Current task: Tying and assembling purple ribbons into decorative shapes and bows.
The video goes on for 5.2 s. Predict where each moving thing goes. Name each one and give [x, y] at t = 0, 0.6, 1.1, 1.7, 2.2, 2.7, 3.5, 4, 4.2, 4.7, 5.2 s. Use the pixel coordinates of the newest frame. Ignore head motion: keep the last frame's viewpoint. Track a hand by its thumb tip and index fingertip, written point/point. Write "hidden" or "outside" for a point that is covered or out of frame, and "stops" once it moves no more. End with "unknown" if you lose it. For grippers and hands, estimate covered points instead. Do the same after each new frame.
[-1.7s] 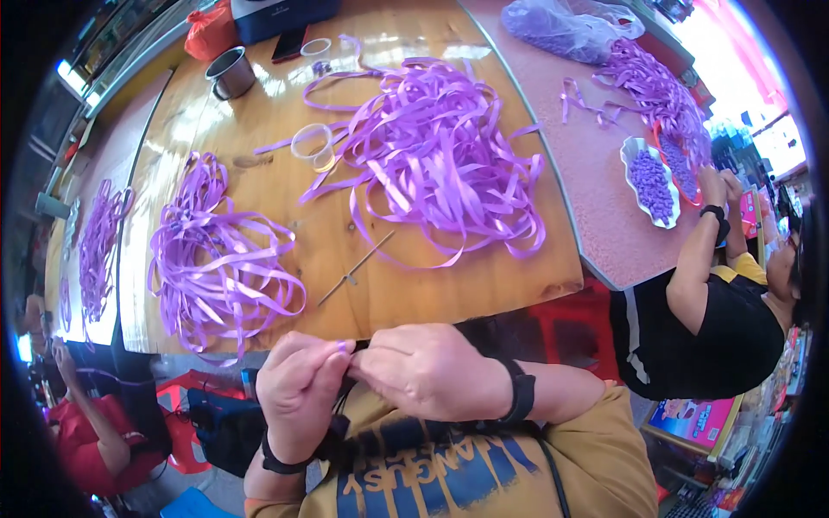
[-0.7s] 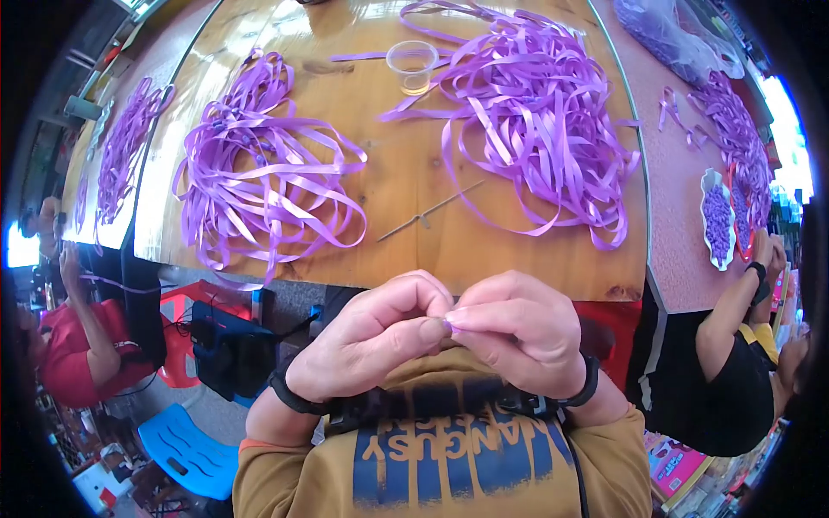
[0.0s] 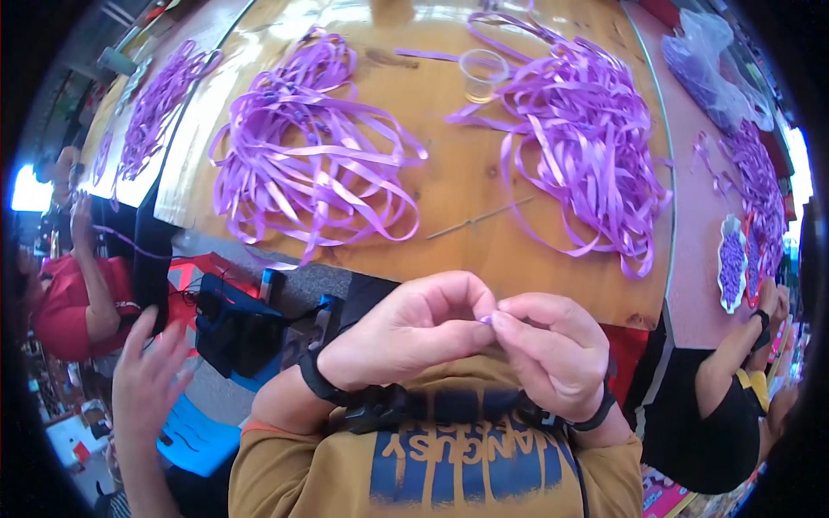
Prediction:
purple ribbon with clasp: [488, 320] [496, 312] [509, 325] [506, 327] [493, 323] [482, 322] [542, 344] [504, 343] [494, 326] [460, 322] [497, 336]
left hand: [488, 336]/[487, 322] [478, 322]/[486, 308] [483, 318]/[499, 311] [485, 321]/[489, 320] [464, 318]/[469, 315] [444, 316]/[464, 298] [524, 381]/[546, 345] [480, 353]/[486, 352] [429, 331]/[441, 324] [437, 344]/[453, 297] [465, 338]/[470, 327]
right hand: [503, 333]/[500, 323] [506, 314]/[508, 308] [519, 317]/[529, 313] [514, 324]/[527, 313] [497, 327]/[506, 315] [496, 332]/[498, 322] [615, 293]/[614, 295] [495, 361]/[477, 313] [514, 338]/[507, 336] [495, 337]/[479, 338] [600, 279]/[607, 221]

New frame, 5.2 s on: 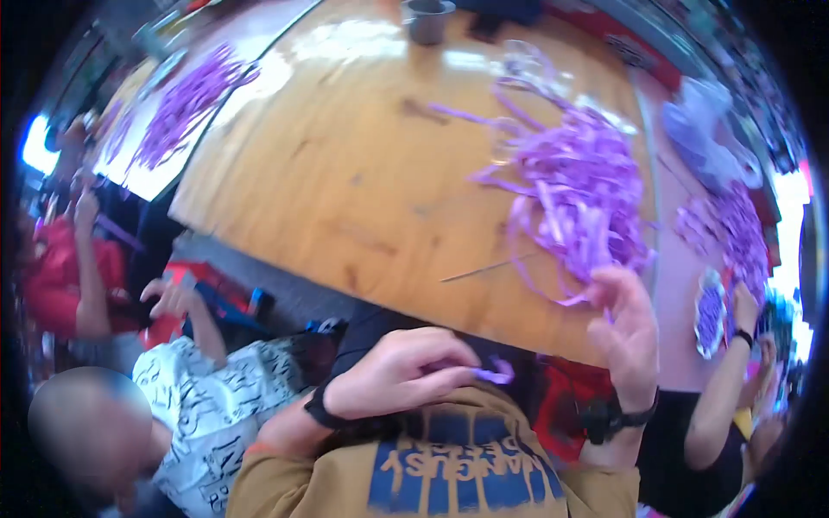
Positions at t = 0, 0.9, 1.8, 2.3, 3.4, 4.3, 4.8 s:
purple ribbon with clasp: [492, 374] [468, 387] [514, 347] [499, 338] [504, 314] [528, 346] [520, 344]
left hand: [464, 375]/[469, 366] [469, 395]/[483, 378] [174, 253]/[186, 252] [207, 246]/[214, 242] [263, 214]/[267, 224] [506, 355]/[512, 335] [490, 348]/[518, 340]
right hand: [584, 329]/[594, 281] [485, 394]/[475, 396] [716, 364]/[705, 365] [698, 344]/[688, 350] [685, 311]/[675, 312] [538, 358]/[529, 341] [516, 360]/[513, 348]

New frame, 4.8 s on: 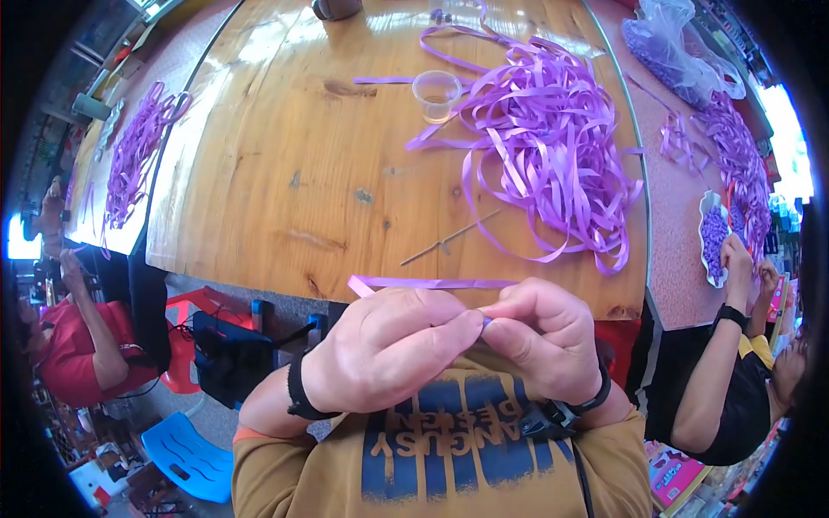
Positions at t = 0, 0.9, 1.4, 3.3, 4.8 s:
purple ribbon with clasp: [484, 321] [474, 327] [453, 311] [277, 159] [277, 159]
left hand: [457, 327]/[479, 319] [461, 338]/[471, 321] [439, 309]/[438, 294] [449, 106]/[443, 85] [358, 374]/[364, 367]
right hand: [488, 336]/[483, 323] [481, 335]/[478, 327] [475, 311]/[459, 307] [507, 329]/[493, 298] [637, 257]/[645, 232]

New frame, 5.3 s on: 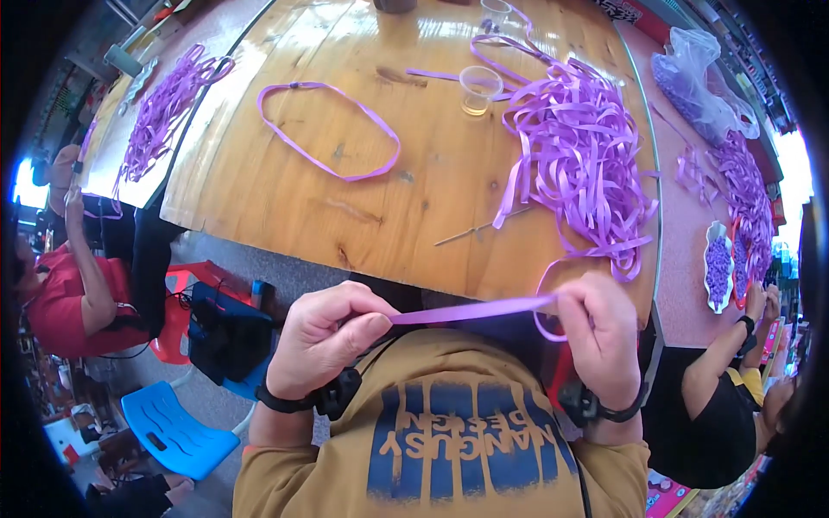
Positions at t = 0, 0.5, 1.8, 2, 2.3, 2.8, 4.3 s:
purple ribbon strip: [473, 311] [451, 318] [487, 302] [496, 314] [489, 325] [497, 324] [495, 320]
left hand: [390, 322]/[392, 324] [434, 320]/[419, 322] [471, 300]/[468, 292] [474, 323]/[468, 322] [473, 342]/[470, 332] [487, 320]/[496, 316] [466, 313]/[476, 306]
right hand: [552, 307]/[549, 305] [462, 338]/[452, 302] [481, 314]/[489, 310] [484, 321]/[490, 309] [495, 329]/[496, 315] [506, 329]/[506, 317] [506, 333]/[517, 325]

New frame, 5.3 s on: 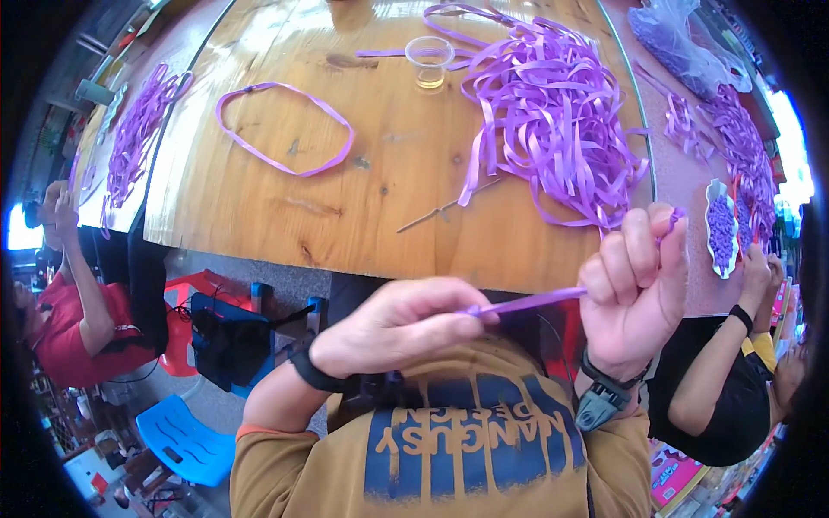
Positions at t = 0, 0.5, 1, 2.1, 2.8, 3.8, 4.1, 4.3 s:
purple ribbon strip: [531, 302] [519, 301] [487, 272] [408, 315] [421, 319] [463, 321] [462, 309] [474, 309]
left hand: [477, 331]/[489, 328] [387, 322]/[386, 328] [389, 330]/[385, 332] [404, 322]/[392, 322] [408, 326]/[399, 322] [451, 316]/[454, 310] [456, 323]/[454, 305] [454, 317]/[450, 307]
right hand: [681, 222]/[659, 231] [707, 238]/[693, 241] [575, 261]/[587, 214] [418, 337]/[399, 305] [439, 320]/[433, 305] [470, 330]/[468, 314] [474, 322]/[469, 304] [476, 306]/[479, 300]

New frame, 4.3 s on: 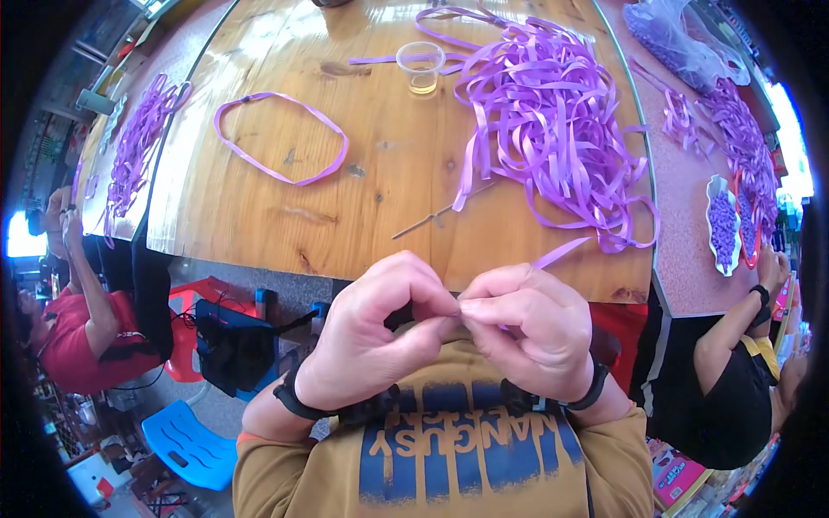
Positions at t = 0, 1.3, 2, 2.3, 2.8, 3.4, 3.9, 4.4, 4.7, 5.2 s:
purple ribbon strip: [466, 315] [435, 310] [552, 315] [538, 317] [522, 331] [369, 361] [393, 294] [330, 296] [310, 293] [309, 280]
loose curled purple ribbon: hidden hidden hidden hidden hidden [629, 85] [629, 85] [625, 94] [611, 118] [576, 105]
small tangle of purple ribbons: [684, 119] [684, 119] [684, 119] [684, 119] [684, 119] [684, 119] [684, 119] [684, 119] [689, 126] [600, 69]
left hand: [447, 323]/[443, 312] [401, 314]/[412, 295] [366, 356]/[368, 357] [360, 371]/[352, 358] [263, 382]/[266, 383] [152, 328]/[170, 340] [218, 300]/[230, 318] [264, 280]/[271, 297] [277, 280]/[284, 296] [288, 265]/[298, 284]
right hand: [469, 311]/[470, 306] [455, 323]/[462, 314] [404, 383]/[418, 368] [379, 380]/[390, 368] [364, 392]/[366, 376] [461, 384]/[458, 372] [603, 146]/[624, 105] [583, 134]/[578, 126] [631, 95]/[650, 82] [551, 106]/[584, 72]

